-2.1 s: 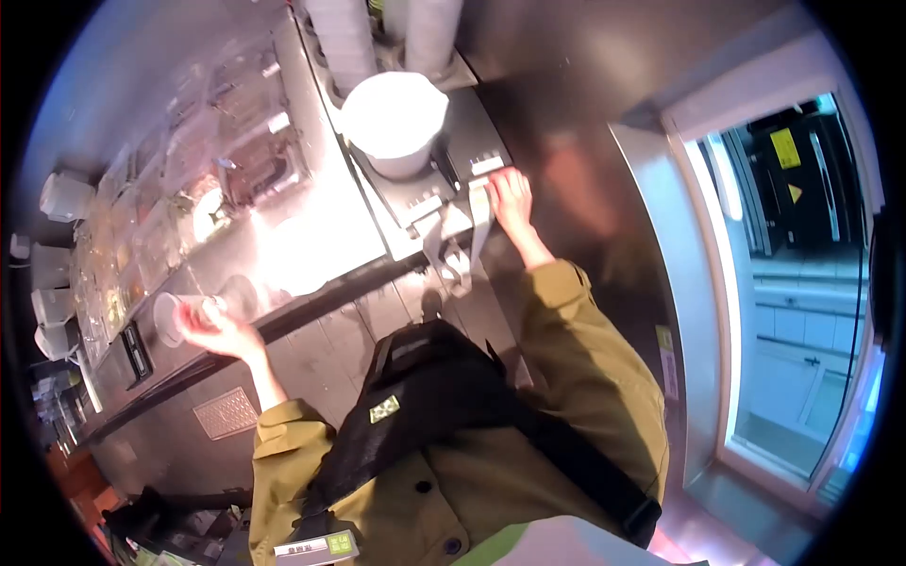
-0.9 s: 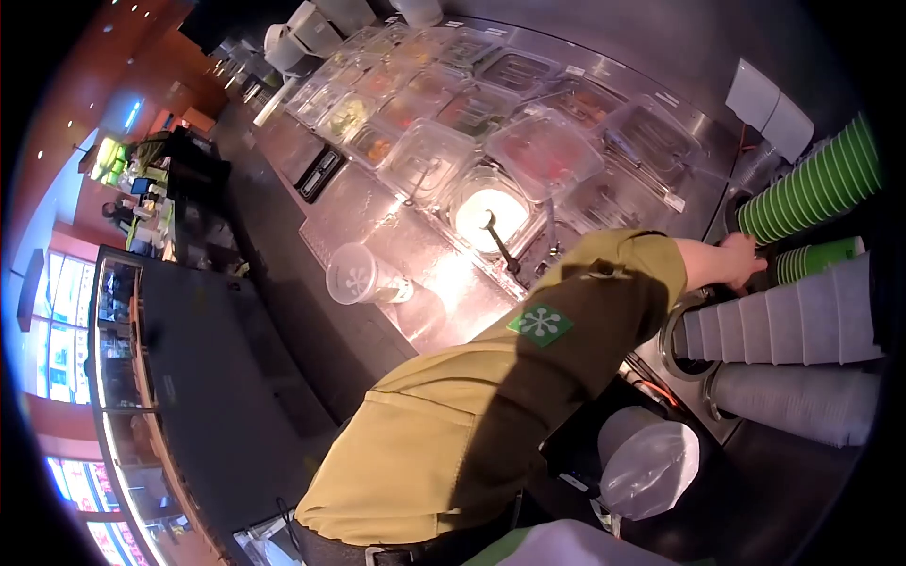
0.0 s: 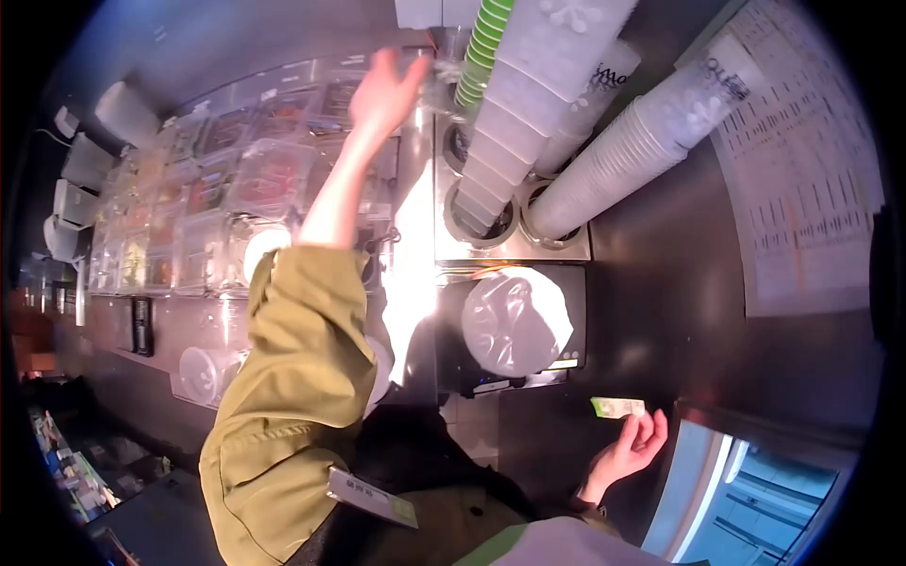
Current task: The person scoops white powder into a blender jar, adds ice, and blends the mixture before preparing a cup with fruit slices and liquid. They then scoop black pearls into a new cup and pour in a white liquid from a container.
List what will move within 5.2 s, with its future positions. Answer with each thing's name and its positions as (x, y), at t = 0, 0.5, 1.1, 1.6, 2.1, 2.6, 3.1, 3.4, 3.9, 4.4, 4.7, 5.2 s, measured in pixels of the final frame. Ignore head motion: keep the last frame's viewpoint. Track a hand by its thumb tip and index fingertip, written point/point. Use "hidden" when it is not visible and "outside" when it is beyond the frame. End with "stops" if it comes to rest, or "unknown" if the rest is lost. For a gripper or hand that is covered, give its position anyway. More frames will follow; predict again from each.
clear plastic cup: (428, 74) (348, 356) (390, 471) (304, 386) (270, 342) (278, 341) stops
clear plastic cup: hidden (347, 305) (428, 489) (344, 75) (480, 119) hidden hidden hidden hidden hidden hidden hidden
white and green order label: (617, 408) (375, 415) (384, 495) hidden hidden hidden hidden hidden hidden hidden hidden hidden
white and green order label: hidden hidden hidden hidden hidden (544, 389) (541, 408) (554, 395) (549, 396) (554, 297) (501, 405) hidden
left hand: (421, 66)/(392, 58) (291, 393)/(334, 367) (384, 503)/(349, 420) (335, 423)/(278, 368) (299, 352)/(269, 340) (313, 410)/(276, 392) (299, 293)/(275, 241) outside unknown
right hand: (636, 420)/(658, 411) (384, 419)/(433, 353) (453, 499)/(454, 491) (396, 113)/(391, 115) (464, 132)/(464, 130) (515, 415)/(522, 411) (554, 415)/(559, 403) (563, 409)/(568, 398) (562, 404)/(562, 395) (616, 303)/(618, 276) (497, 152)/(505, 138) unknown

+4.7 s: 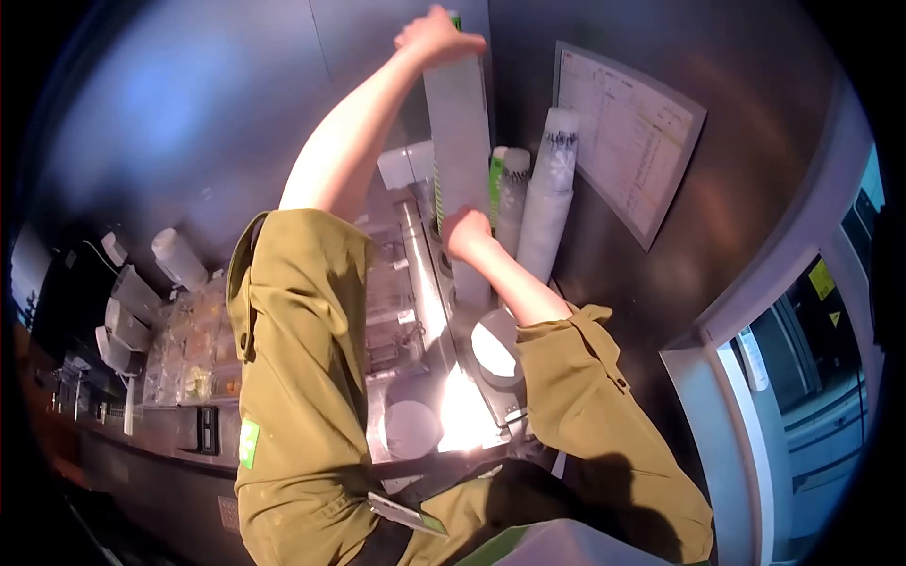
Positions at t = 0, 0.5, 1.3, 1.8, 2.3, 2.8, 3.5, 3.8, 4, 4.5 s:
white and green order label: (445, 264) (267, 212) (155, 501) hidden hidden hidden hidden hidden hidden hidden
tall square frosted cup: (453, 78) (165, 181) (143, 486) (134, 436) (151, 380) (157, 385) (153, 390) (153, 393) (159, 399) (168, 389)
clear lime container lid: hidden hidden (147, 411) (174, 374) (207, 330) hidden hidden hidden hidden hidden
clear orange container lid: hidden hidden (208, 302) (208, 302) (208, 302) (226, 288) hidden hidden hidden hidden
clear lemon container lid: hidden hidden (208, 338) (208, 338) (208, 338) (208, 338) (208, 338) (201, 339) (224, 321) hidden
metal tongs: hidden hidden hidden hidden hidden hidden (191, 348) (190, 342) (214, 322) (199, 334)
left hand: (483, 47)/(443, 23) (231, 292)/(82, 355) (127, 489)/(133, 483) (117, 428)/(131, 422) (134, 366)/(149, 365) (139, 370)/(154, 370) (133, 376)/(144, 379) (132, 377)/(144, 382) (137, 382)/(150, 389) (148, 371)/(158, 383)
right hand: (454, 237)/(457, 231) (223, 198)/(231, 185) (142, 455)/(146, 453) (197, 394)/(187, 372) (207, 323)/(209, 323) (216, 301)/(217, 297) (197, 338)/(196, 334) (198, 336)/(196, 330) (216, 330)/(216, 319) (203, 328)/(203, 325)

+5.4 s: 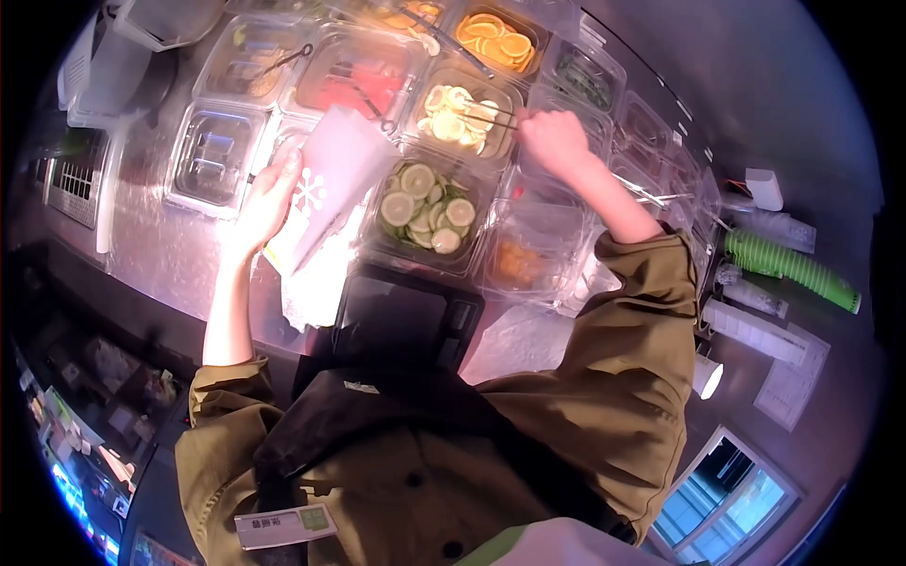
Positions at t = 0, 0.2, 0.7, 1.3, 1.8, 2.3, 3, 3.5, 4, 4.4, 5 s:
tall square frosted cup: (328, 188) (324, 181) (339, 166) (275, 195) (294, 220) (218, 237) (116, 258) stops
clear lime container lid: hidden hidden hidden hidden hidden hidden hidden (434, 233) (418, 210) (432, 208) (432, 208)
clear orange container lid: hidden hidden hidden hidden hidden hidden hidden hidden hidden (589, 95) (501, 40)
metal tongs: (478, 115) (467, 108) (509, 125) (433, 218) (446, 233) (525, 234) hidden hidden (469, 153) (476, 126) (476, 126)
left hand: (293, 152)/(309, 176) (289, 148)/(305, 167) (305, 140)/(316, 148) (231, 232)/(246, 197) (252, 244)/(254, 217) (223, 288)/(201, 254) (167, 292)/(156, 282) (390, 169)/(412, 162) (366, 168)/(374, 142) (374, 130)/(375, 108) (315, 67)/(322, 56)
right hand: (526, 132)/(534, 131) (483, 128)/(502, 130) (554, 168)/(544, 170) (480, 236)/(469, 212) (477, 265)/(486, 254) (496, 310)/(509, 262) (548, 262)/(579, 273) (473, 283)/(480, 265) (474, 216)/(512, 204) (543, 91)/(554, 87) (541, 69)/(536, 49)

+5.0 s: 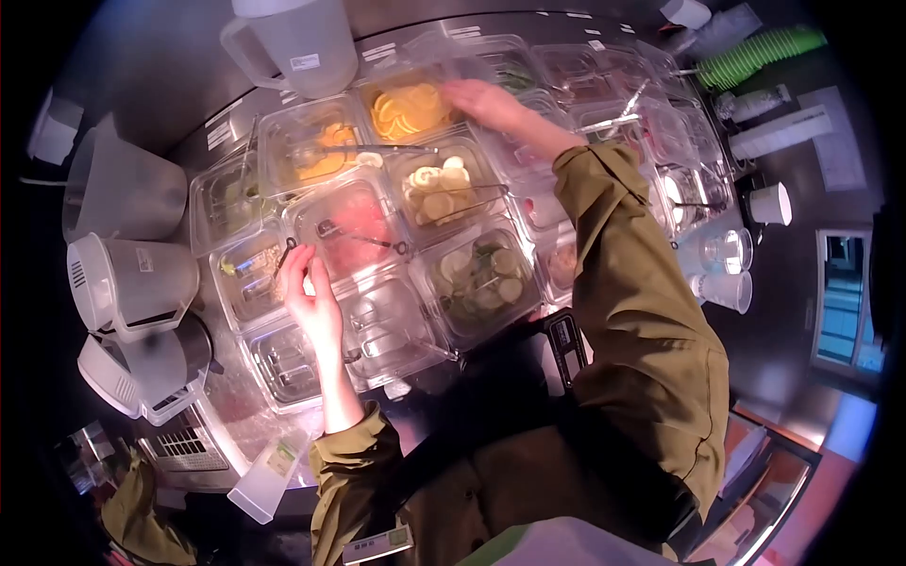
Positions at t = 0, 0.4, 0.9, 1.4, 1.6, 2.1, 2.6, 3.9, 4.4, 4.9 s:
frosted round plastic cup: (725, 290) (725, 290) (724, 274) (634, 361) (526, 493) (318, 478) (247, 394) (276, 362) (216, 294) (208, 264)
clear mango container lid: (316, 146) hidden hidden hidden hidden (297, 147) (309, 142) (427, 79) (398, 92) (398, 92)
steel ladle: (365, 149) (365, 149) (365, 149) (365, 149) (365, 149) (365, 149) (365, 149) (365, 149) (321, 141) (323, 168)
left hand: (315, 263)/(312, 250) (428, 278)/(415, 253) (717, 301)/(716, 274) (598, 398)/(624, 311) (489, 541)/(498, 458) (286, 513)/(297, 439) (219, 423)/(254, 355) (247, 374)/(272, 336) (249, 304)/(198, 299) (241, 257)/(186, 245)
right hand: (460, 107)/(442, 96) (623, 210)/(626, 192) (712, 296)/(733, 283) (695, 218)/(676, 197) (534, 173)/(524, 158) (307, 146)/(307, 132) (310, 143)/(315, 128) (428, 84)/(417, 72) (342, 143)/(339, 135) (332, 154)/(340, 156)

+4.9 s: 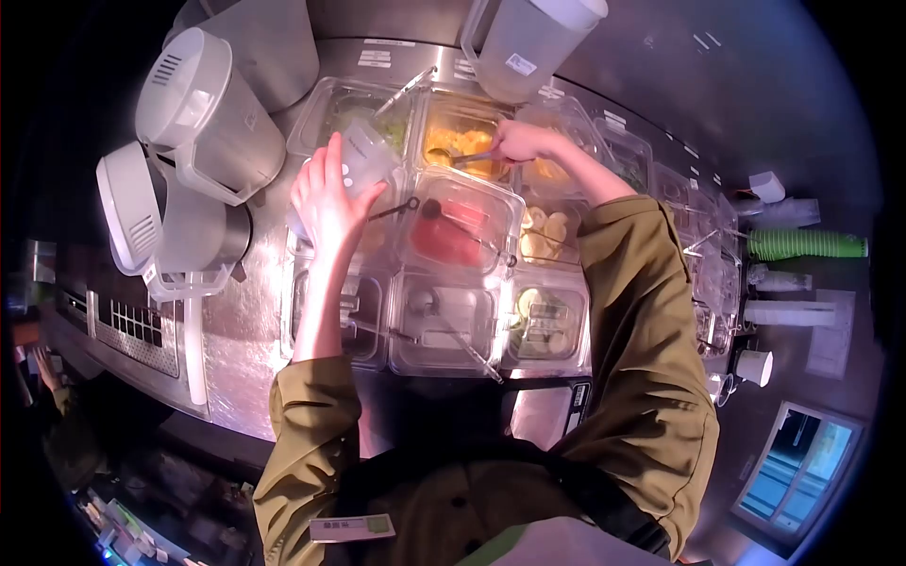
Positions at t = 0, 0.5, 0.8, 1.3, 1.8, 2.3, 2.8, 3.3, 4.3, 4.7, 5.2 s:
frosted round plastic cup: (347, 170) (375, 146) (439, 119) (406, 143) (338, 147) (329, 203) (351, 278) (387, 291) (239, 224) (243, 187) (225, 165)
steel ladle: (467, 157) (501, 130) (494, 111) (520, 136) (469, 153) hidden hidden hidden hidden hidden hidden
clear grapefruit container lid: (460, 225) (460, 225) (460, 225) (460, 225) (456, 226) (470, 138) stops
black long-handled spoon: (464, 231) (464, 231) (464, 231) (464, 231) (464, 231) (447, 222) (459, 236) (513, 225) (466, 225) stops
long steel ladle: hidden hidden hidden hidden hidden hidden hidden hidden (236, 89) (189, 123) (179, 100)
left hand: (378, 187)/(336, 135) (403, 165)/(380, 109) (469, 140)/(411, 92) (408, 126)/(384, 109) (297, 122)/(322, 111) (307, 200)/(302, 166) (370, 300)/(339, 248) (432, 325)/(353, 265) (259, 265)/(200, 199) (259, 224)/(219, 165) (244, 193)/(208, 164)
right hand: (496, 154)/(498, 160) (544, 154)/(529, 155) (574, 182)/(558, 142) (560, 159)/(553, 156) (460, 231)/(463, 212) (466, 238)/(470, 238) (493, 249)/(484, 240) (566, 258)/(549, 241) (282, 48)/(291, 28) (201, 101)/(203, 93) (183, 69)/(194, 59)

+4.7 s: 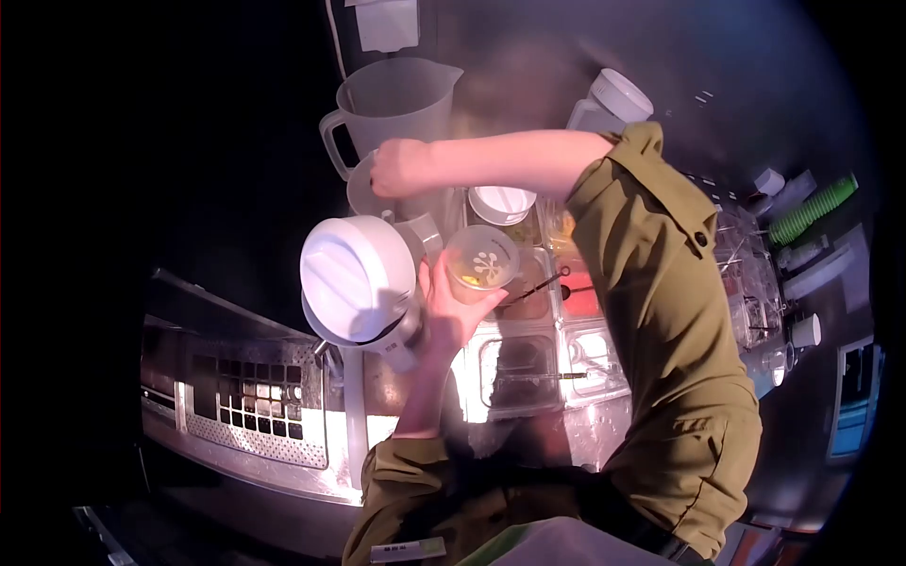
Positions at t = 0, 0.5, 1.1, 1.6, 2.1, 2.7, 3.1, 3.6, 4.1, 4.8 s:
frosted round plastic cup: (480, 265) (467, 245) (446, 223) (453, 226) (488, 294) (529, 374) (559, 418) (586, 435) (605, 421) (511, 477)
long steel ladle: (388, 209) (413, 184) (474, 152) (488, 164) hidden hidden hidden hidden hidden hidden
clear topping container lid: (595, 357) (595, 357) (595, 357) (595, 357) (596, 349) (604, 245) hidden hidden hidden hidden
steel scoop ladle: (609, 369) (609, 369) (609, 369) (609, 369) (609, 369) (609, 369) (612, 369) (611, 372) (652, 377) hidden
left hand: (498, 293)/(448, 247) (495, 267)/(441, 245) (484, 229)/(418, 225) (492, 243)/(422, 231) (498, 259)/(437, 230) (546, 382)/(504, 360) (583, 427)/(540, 419) (593, 443)/(576, 436) (614, 431)/(592, 411) (529, 472)/(486, 480)
right hand: (406, 190)/(403, 184) (431, 155)/(431, 149) (562, 141)/(542, 126) (572, 201)/(551, 180) (617, 346)/(615, 332) (632, 274)/(630, 270) (614, 356)/(616, 342) (631, 375)/(631, 369) (679, 369)/(674, 364) (655, 386)/(654, 379)

